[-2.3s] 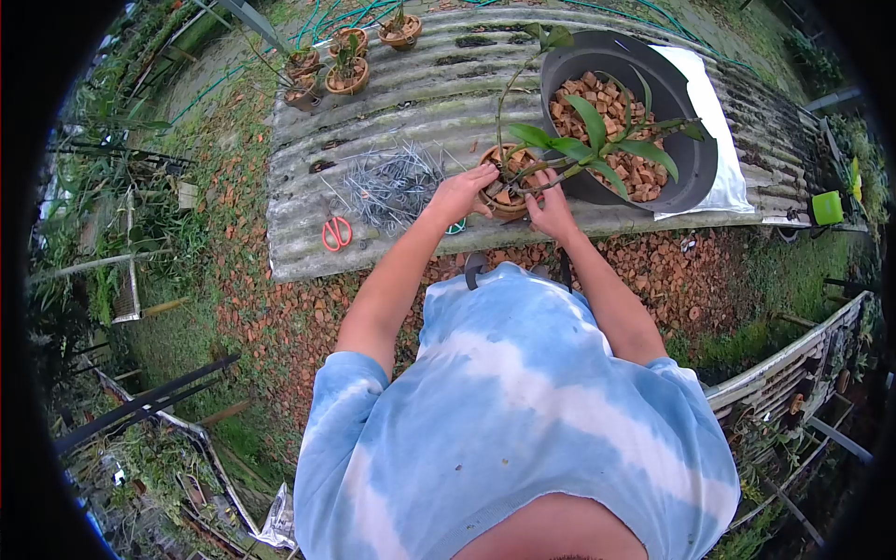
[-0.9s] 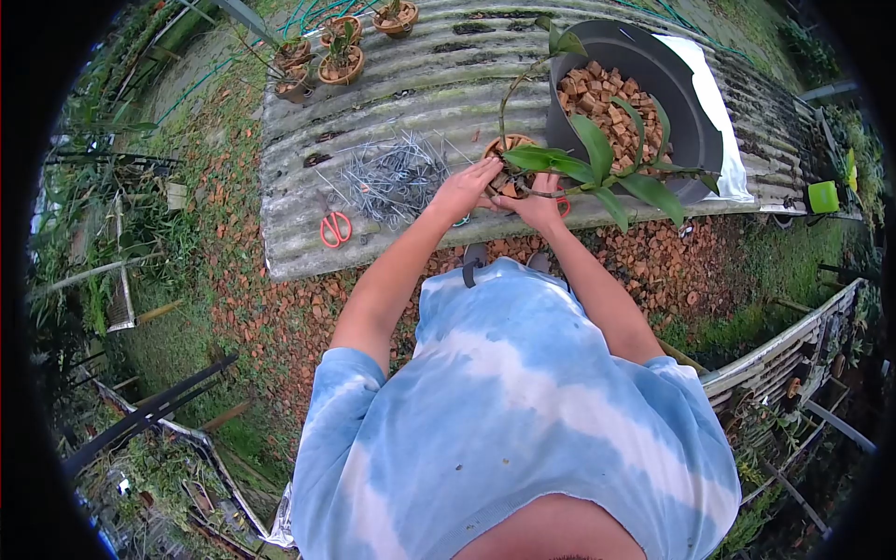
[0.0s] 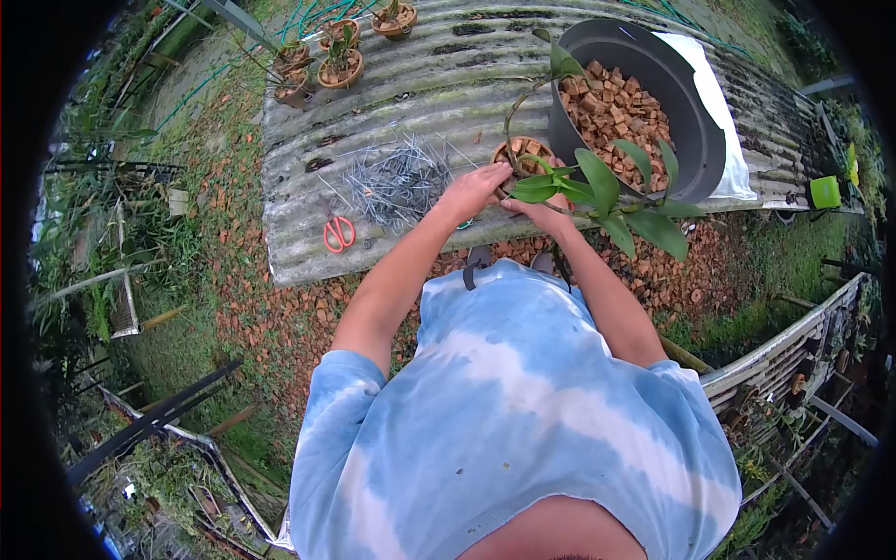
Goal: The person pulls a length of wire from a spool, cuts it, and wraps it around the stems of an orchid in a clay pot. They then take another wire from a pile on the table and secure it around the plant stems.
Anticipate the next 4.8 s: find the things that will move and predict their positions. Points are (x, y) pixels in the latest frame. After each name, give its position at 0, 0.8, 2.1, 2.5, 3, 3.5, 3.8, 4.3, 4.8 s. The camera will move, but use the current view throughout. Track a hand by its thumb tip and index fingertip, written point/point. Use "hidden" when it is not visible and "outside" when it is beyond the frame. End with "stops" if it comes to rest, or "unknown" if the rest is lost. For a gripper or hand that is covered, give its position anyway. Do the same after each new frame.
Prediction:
left hand: (493, 199)/(510, 168) (495, 203)/(506, 167) (494, 202)/(504, 170) (495, 205)/(504, 168) (496, 207)/(506, 164) (495, 195)/(482, 161) (496, 168)/(491, 166) (494, 168)/(490, 174) (489, 161)/(486, 164)
right hand: (500, 208)/(533, 163) (517, 203)/(535, 169) (523, 211)/(539, 167) (526, 219)/(542, 172) (524, 215)/(543, 166) (542, 203)/(544, 174) (553, 176)/(551, 178) (552, 175)/(550, 176) (552, 160)/(550, 160)

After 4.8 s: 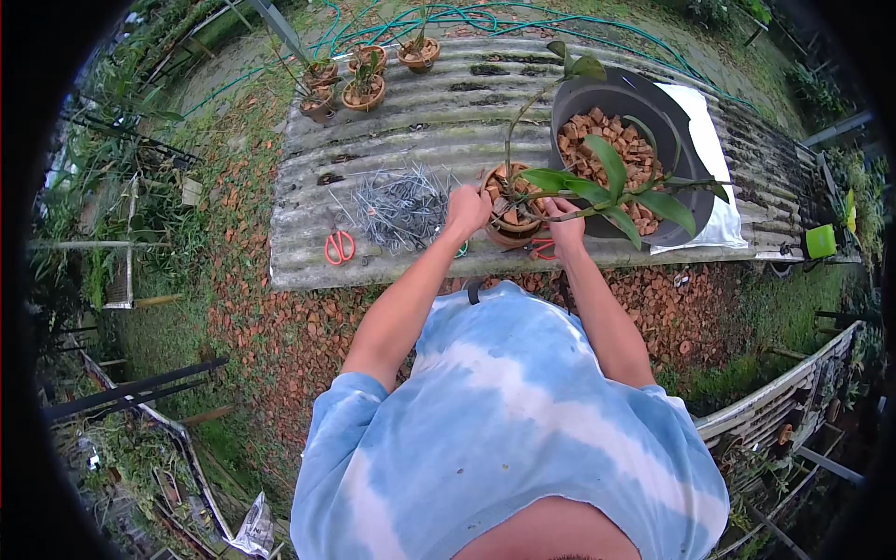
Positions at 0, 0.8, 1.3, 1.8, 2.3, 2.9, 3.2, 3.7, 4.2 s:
orchid in a clay pot: (514, 199) (496, 179) (452, 156) (418, 127) (352, 146) (312, 158) (304, 159) stops
left hand: (485, 192)/(483, 196) (463, 187)/(461, 196) (419, 165)/(419, 175) (389, 134)/(391, 140) (330, 161)/(336, 164) (298, 174)/(303, 177) (291, 173)/(295, 177) stops
right hand: (544, 198)/(543, 198) (528, 171)/(529, 169) (481, 146)/(484, 146) (454, 123)/(455, 123) (378, 134)/(379, 136) (327, 141)/(332, 143) (320, 143)/(324, 144) (318, 142)/(323, 143) (312, 139)/(315, 139)

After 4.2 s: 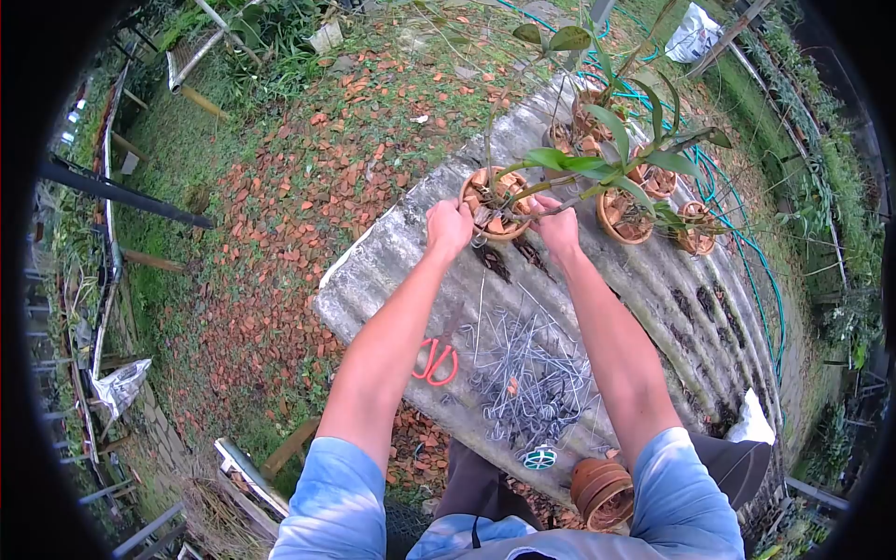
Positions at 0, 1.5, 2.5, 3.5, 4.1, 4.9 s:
left hand: (466, 203)/(464, 212) (488, 234)/(466, 205) (482, 235)/(467, 238) (484, 234)/(480, 243) stops
right hand: (530, 198)/(529, 195) (528, 216)/(534, 194) (522, 215)/(533, 191) (522, 211)/(519, 205) (525, 203)/(523, 196) (522, 191)/(519, 176)

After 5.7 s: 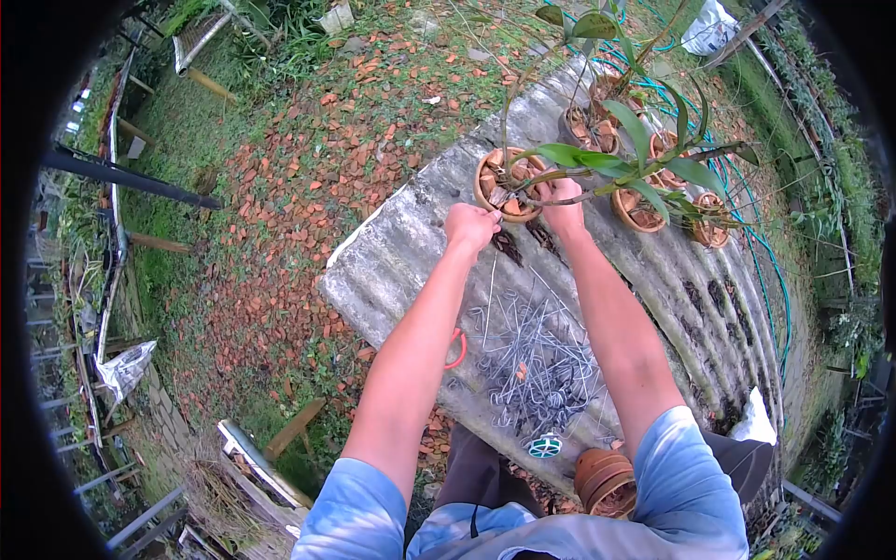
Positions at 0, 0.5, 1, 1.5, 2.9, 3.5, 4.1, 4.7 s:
left hand: (498, 213)/(493, 220) (497, 213)/(492, 220) (490, 211)/(486, 216) (484, 208)/(471, 185) (484, 202)/(477, 203) stops
right hand: (540, 180)/(536, 175) (540, 178)/(537, 183) (533, 189)/(535, 170) (533, 189)/(536, 181) (533, 205)/(538, 202) (534, 202)/(533, 192) (539, 205)/(528, 183) (550, 218)/(546, 199)

